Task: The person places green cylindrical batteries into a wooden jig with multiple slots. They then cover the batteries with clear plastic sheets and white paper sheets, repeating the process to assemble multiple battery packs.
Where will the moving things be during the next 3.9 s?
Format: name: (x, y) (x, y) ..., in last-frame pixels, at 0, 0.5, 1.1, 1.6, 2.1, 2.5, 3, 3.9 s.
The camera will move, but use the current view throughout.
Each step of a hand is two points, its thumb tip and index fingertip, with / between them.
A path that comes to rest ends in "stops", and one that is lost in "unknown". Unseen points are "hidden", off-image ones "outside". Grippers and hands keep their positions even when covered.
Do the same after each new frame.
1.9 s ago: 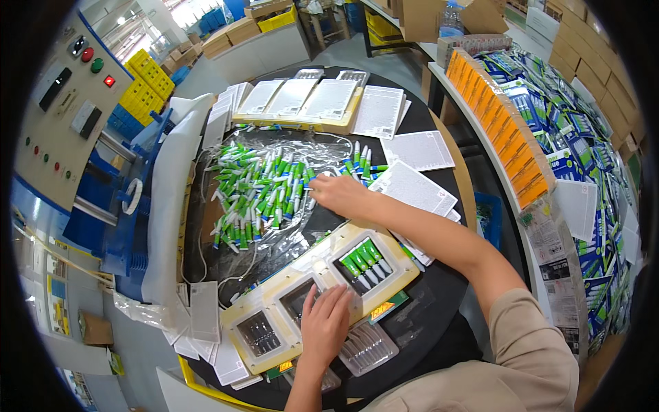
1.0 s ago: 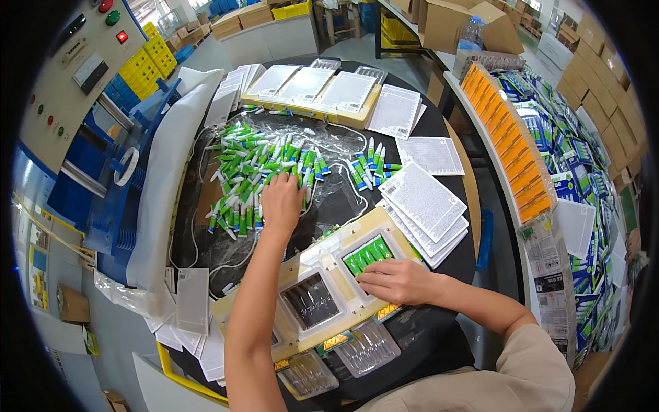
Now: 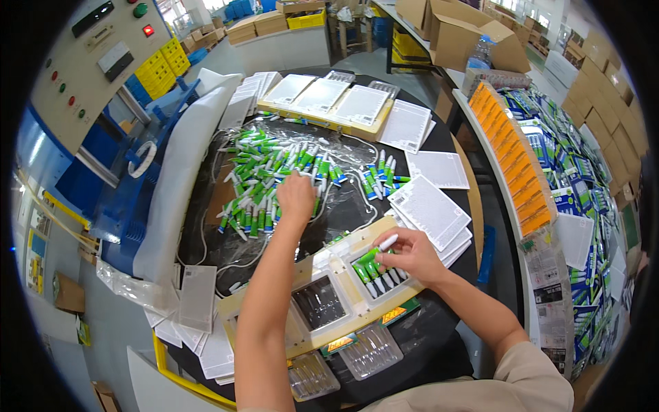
green glue tube: (376, 250) (345, 284) (325, 288) (328, 294) stops
green glue tube: hidden (281, 238) (312, 293) (319, 298) stops
green glue tube: hidden hidden (315, 207) (316, 208) (311, 293) (306, 295) (311, 298) (308, 305)
green glue tube: hidden hidden (262, 258) (262, 258) (264, 276) (295, 299) (301, 299) (299, 309)
left hand: (314, 190)/(305, 188) (284, 246)/(280, 235) (321, 318)/(324, 304) (305, 291)/(292, 272) (269, 285)/(260, 275) (305, 308)/(298, 300) (323, 317)/(308, 301) (285, 340)/(279, 330)
right hand: (376, 259)/(371, 248) (359, 299)/(351, 291) (345, 311)/(335, 301) (330, 209)/(327, 205) (342, 304)/(328, 291) (326, 314)/(319, 298) (331, 319)/(328, 310) (326, 326)/(316, 317)

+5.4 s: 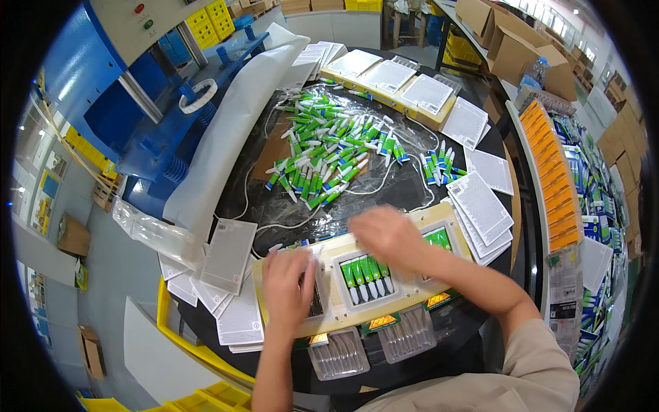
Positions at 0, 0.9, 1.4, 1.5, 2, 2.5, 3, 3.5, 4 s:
green glue tube: hidden (277, 290) (296, 288) (297, 287) (305, 294) stops
green glue tube: hidden hidden hidden hidden hidden (334, 176) (295, 287) (298, 297) (298, 297)
green glue tube: hidden hidden hidden hidden hidden (308, 178) (256, 253) (284, 296) (289, 296)
green glue tube: hidden hidden hidden hidden hidden hidden hidden (319, 185) (289, 269)
left hand: (312, 265)/(308, 255) (278, 298)/(278, 283) (305, 311)/(311, 299) (305, 313)/(309, 300) (298, 305)/(302, 293) (312, 187)/(304, 185) (271, 254)/(267, 239) (288, 302)/(279, 296) (300, 312)/(291, 304)
right hand: (364, 241)/(356, 230) (327, 308)/(315, 291) (336, 312)/(329, 302) (331, 316)/(325, 304) (321, 272)/(321, 255) (332, 191)/(340, 182) (315, 310)/(312, 303) (330, 187)/(324, 181) (319, 283)/(302, 271)

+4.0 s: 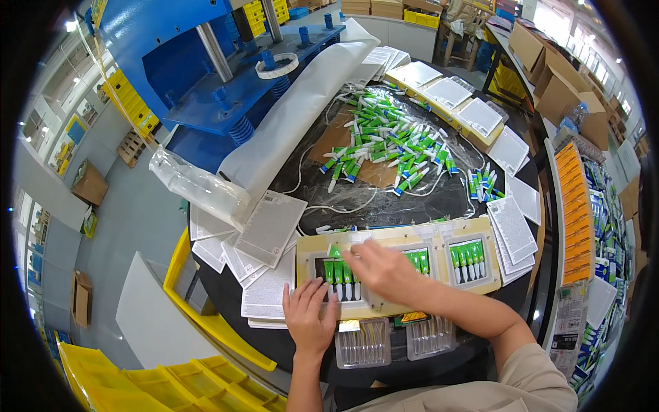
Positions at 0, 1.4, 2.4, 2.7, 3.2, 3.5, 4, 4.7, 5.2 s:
green glue tube: (338, 250) (319, 279) (319, 279) (319, 279) hidden hidden hidden hidden hidden
white backing card: (512, 229) (509, 228) (418, 279) (427, 285) (467, 261) (463, 265) (467, 265) (456, 264) (438, 261)
white backing card: hidden hidden (482, 292) (495, 290) (495, 290) (495, 290) (433, 283) (412, 278) (412, 278)
white backing card: (271, 228) (271, 228) (265, 229) (262, 229) (334, 291) (332, 283) stops
left hand: (334, 296)/(326, 287) (302, 295)/(297, 271) (260, 271)/(256, 246) (258, 266)/(254, 249) (344, 329)/(347, 317) (347, 327)/(349, 309) (355, 324)/(348, 295) (400, 337)/(394, 298) (405, 319)/(402, 279)
right hand: (362, 270)/(349, 254) (515, 249)/(510, 220) (441, 310)/(436, 295) (448, 315)/(444, 297) (469, 304)/(469, 286) (464, 308)/(466, 286) (384, 290)/(387, 249) (443, 284)/(452, 245) (469, 255)/(482, 226)

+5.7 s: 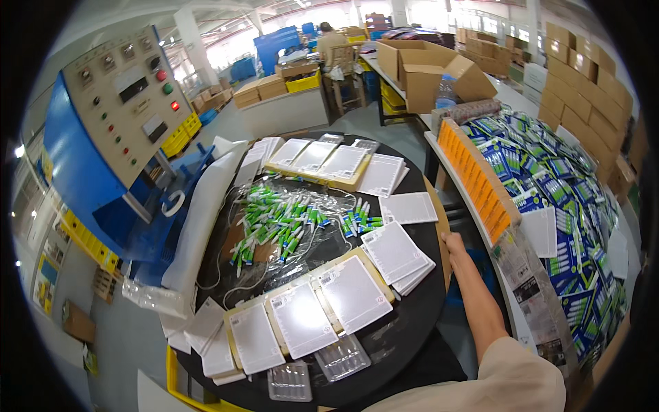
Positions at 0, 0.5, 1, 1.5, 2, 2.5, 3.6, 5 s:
round black turntable: (307, 245) (291, 250) stops
sealed glue blister pack: (313, 157) (313, 157) (313, 157) (307, 310) (304, 298) (351, 280) (500, 218) hidden
sealed glue blister pack: (343, 162) (343, 162) (343, 162) (343, 162) (266, 336) (247, 328) hidden hidden
sealed glue blister pack: (288, 152) (288, 152) (288, 152) (288, 152) (288, 152) (288, 152) (469, 216) hidden
left hand: (225, 405)/(232, 400) outside/(275, 409) (262, 410)/(261, 403) (215, 387)/(204, 376) (297, 366)/(276, 341) (249, 354)/(244, 335) (301, 375)/(285, 357) (302, 398)/(303, 395)
right hand: (439, 234)/(436, 236) (430, 349)/(416, 350) (376, 305)/(356, 280) (317, 340)/(293, 326) (311, 326)/(292, 305) (357, 328)/(359, 314) (521, 255)/(526, 244) (359, 372)/(353, 371)

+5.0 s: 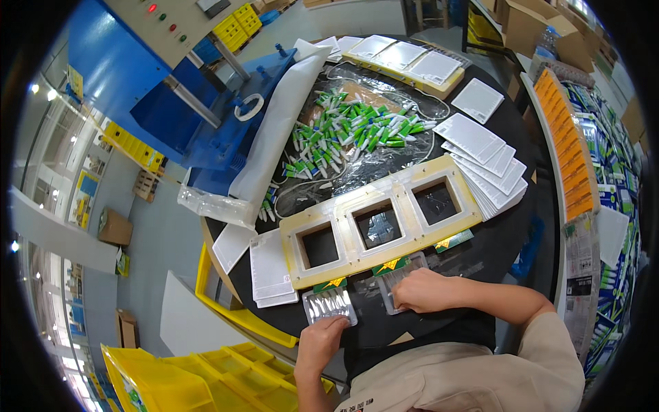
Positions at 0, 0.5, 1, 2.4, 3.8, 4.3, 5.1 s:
clear plastic blister tray: (402, 283) (408, 283) (403, 285) hidden (437, 205) stops
clear plastic blister tray: (329, 306) (332, 309) (340, 301) hidden (375, 224) stops
left hand: (342, 327)/(345, 324) (344, 333)/(347, 326) (350, 323)/(360, 310) (328, 321)/(330, 314) (350, 326)/(352, 322) (356, 325)/(354, 321) (360, 321)/(310, 308)
right hand: (410, 310)/(404, 306) (416, 310)/(408, 306) (409, 305)/(400, 303) (354, 234)/(355, 229) (422, 227)/(414, 209) (369, 240)/(361, 207) (365, 322)/(366, 317)

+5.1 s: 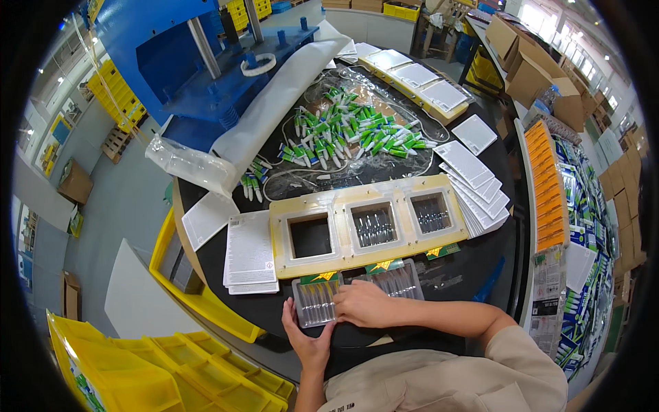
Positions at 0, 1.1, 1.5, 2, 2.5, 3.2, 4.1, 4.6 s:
clear plastic blister tray: (317, 300) (309, 236) (309, 234) (309, 234) (309, 234) (309, 234) (309, 234) hidden
green glue tube: hidden hidden (256, 187) (273, 233) (293, 233) (299, 234) (299, 234) hidden
green glue tube: hidden hidden (289, 156) (309, 222) (303, 241) (338, 238) (399, 225) (423, 220)
green glue tube: hidden hidden hidden hidden hidden (368, 175) (422, 208) (430, 219)
left hand: (336, 321)/(287, 301) (264, 205)/(250, 210) (266, 196)/(255, 204) (276, 239)/(270, 229) (298, 257)/(295, 243) (335, 255)/(335, 240) (430, 247)/(428, 219) (391, 164)/(390, 152)
right hand: (343, 322)/(345, 317) (334, 269)/(330, 258) (297, 175)/(304, 172) (330, 234)/(320, 221) (312, 216)/(313, 206) (366, 181)/(369, 174) (433, 229)/(434, 210) (423, 161)/(424, 154)

